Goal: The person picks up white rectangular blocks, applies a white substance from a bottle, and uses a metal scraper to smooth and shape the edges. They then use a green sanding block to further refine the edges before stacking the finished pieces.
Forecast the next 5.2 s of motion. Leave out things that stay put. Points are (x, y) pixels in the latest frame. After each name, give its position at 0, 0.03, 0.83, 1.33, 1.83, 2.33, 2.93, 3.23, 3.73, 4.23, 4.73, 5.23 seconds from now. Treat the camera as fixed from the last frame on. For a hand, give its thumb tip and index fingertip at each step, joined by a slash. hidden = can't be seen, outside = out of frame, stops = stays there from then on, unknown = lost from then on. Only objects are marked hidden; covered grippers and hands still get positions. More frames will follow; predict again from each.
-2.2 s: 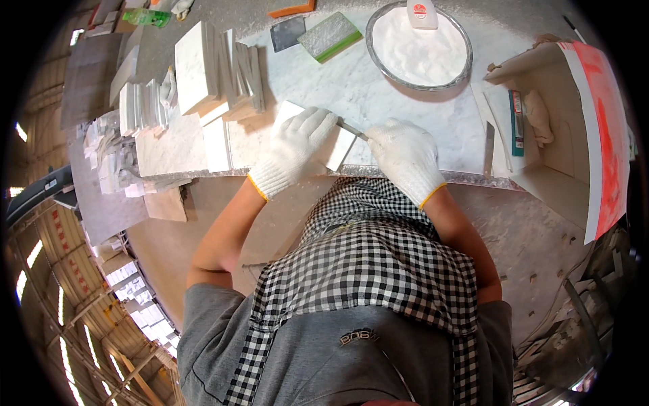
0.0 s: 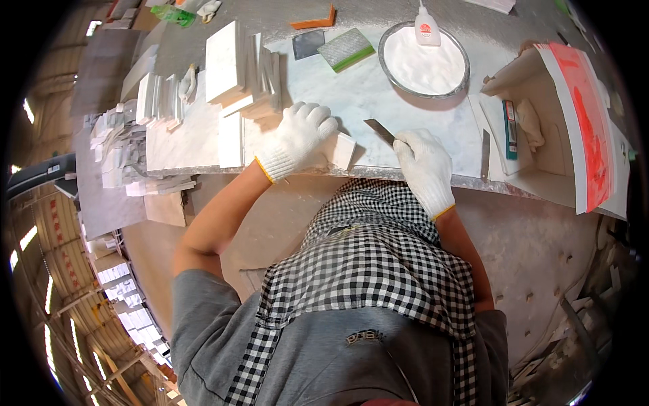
white rectangular marble tile: (333, 146) (332, 147) (315, 153) (319, 153) (317, 150) (319, 153) (320, 170) (322, 170) (321, 170) (329, 166) stops
thin metal scraper blade: (382, 132) (381, 132) (349, 157) (327, 154) (331, 161) (355, 155) (352, 176) (346, 185) (345, 188) (364, 162) (356, 147) (352, 157)
left hand: (319, 147)/(332, 125) (318, 145)/(330, 126) (302, 145)/(310, 134) (309, 143)/(310, 136) (310, 142)/(311, 137) (305, 144)/(310, 139) (305, 162)/(307, 159) (306, 161)/(308, 158) (308, 165)/(310, 157) (323, 182)/(320, 138) (343, 182)/(325, 146) (342, 180)/(323, 141)
right hand: (400, 142)/(400, 138) (400, 142)/(400, 138) (366, 160)/(366, 158) (339, 152)/(344, 150) (344, 159)/(352, 156) (372, 156)/(374, 161) (364, 182)/(361, 187) (359, 190)/(357, 196) (358, 189)/(356, 198) (375, 170)/(370, 176) (368, 157)/(359, 163) (365, 166)/(357, 172)

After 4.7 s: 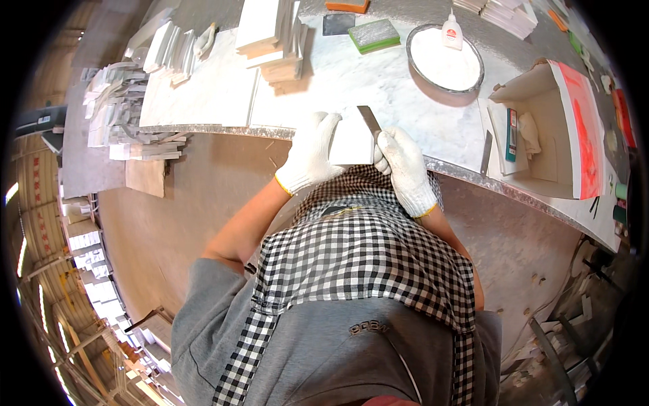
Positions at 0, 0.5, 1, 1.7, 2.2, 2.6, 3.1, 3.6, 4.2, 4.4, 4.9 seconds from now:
white rectangular marble tile: (346, 141) (344, 137) (344, 121) (361, 120) (364, 122) (364, 121) (363, 121) (363, 121) (364, 122) (364, 120) (356, 118)
thin metal scraper blade: (371, 123) (367, 131) (391, 119) (384, 124) (382, 123) (381, 121) (381, 122) (379, 117) (379, 119) (379, 118) (403, 120)
left hand: (349, 157)/(340, 118) (349, 155)/(338, 113) (355, 150)/(330, 107) (375, 151)/(358, 97) (372, 150)/(360, 99) (370, 146)/(362, 96) (370, 147)/(361, 97) (369, 145)/(361, 96) (370, 147)/(363, 98) (369, 146)/(361, 97) (361, 149)/(348, 100)
right hand: (382, 133)/(371, 139) (379, 141)/(368, 147) (399, 131)/(390, 132) (392, 137)/(393, 135) (389, 138)/(391, 136) (388, 137)/(391, 136) (388, 136)/(392, 137) (384, 132)/(388, 134) (384, 135)/(389, 139) (385, 134)/(389, 135) (405, 137)/(407, 136)

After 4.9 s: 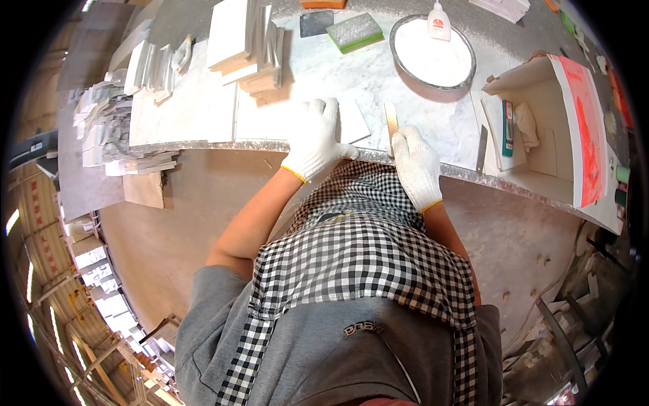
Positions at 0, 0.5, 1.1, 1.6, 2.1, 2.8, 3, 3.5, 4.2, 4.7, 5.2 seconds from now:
white rectangular marble tile: (343, 122) (322, 124) (312, 140) (317, 153) (315, 153) (308, 139) (314, 139) (312, 120) (319, 121) (320, 117) (312, 117)
thin metal scraper blade: (391, 120) (390, 106) (337, 136) (329, 147) (331, 156) (422, 121) (423, 119) (424, 123) (427, 129) stops
green sanding block: (355, 33) (355, 33) (355, 33) (355, 33) (355, 33) (355, 33) (355, 33) (355, 33) (333, 28) (362, 89) (352, 96)
left hand: (351, 153)/(333, 103) (337, 151)/(313, 96) (328, 163)/(298, 109) (331, 173)/(306, 116) (333, 173)/(307, 118) (323, 159)/(296, 110) (325, 158)/(302, 111) (325, 146)/(303, 105) (335, 137)/(310, 106) (332, 140)/(310, 102) (331, 138)/(301, 105)
right hand: (395, 138)/(398, 136) (396, 124)/(397, 117) (351, 150)/(343, 155) (349, 157)/(345, 165) (350, 165)/(346, 171) (433, 130)/(438, 128) (435, 125)/(442, 110) (378, 75)/(371, 51) (343, 41)/(325, 8) (368, 108)/(388, 70) (350, 109)/(364, 73)

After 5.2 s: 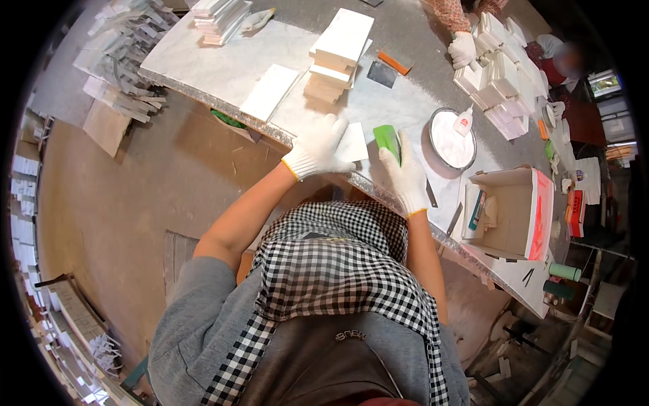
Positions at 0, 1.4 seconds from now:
white rectangular marble tile: (346, 143) (333, 172)
green sanding block: (387, 143) (362, 166)
left hand: (352, 167)/(342, 129) (337, 196)/(327, 161)
right hand: (383, 153)/(400, 132) (359, 172)/(366, 155)

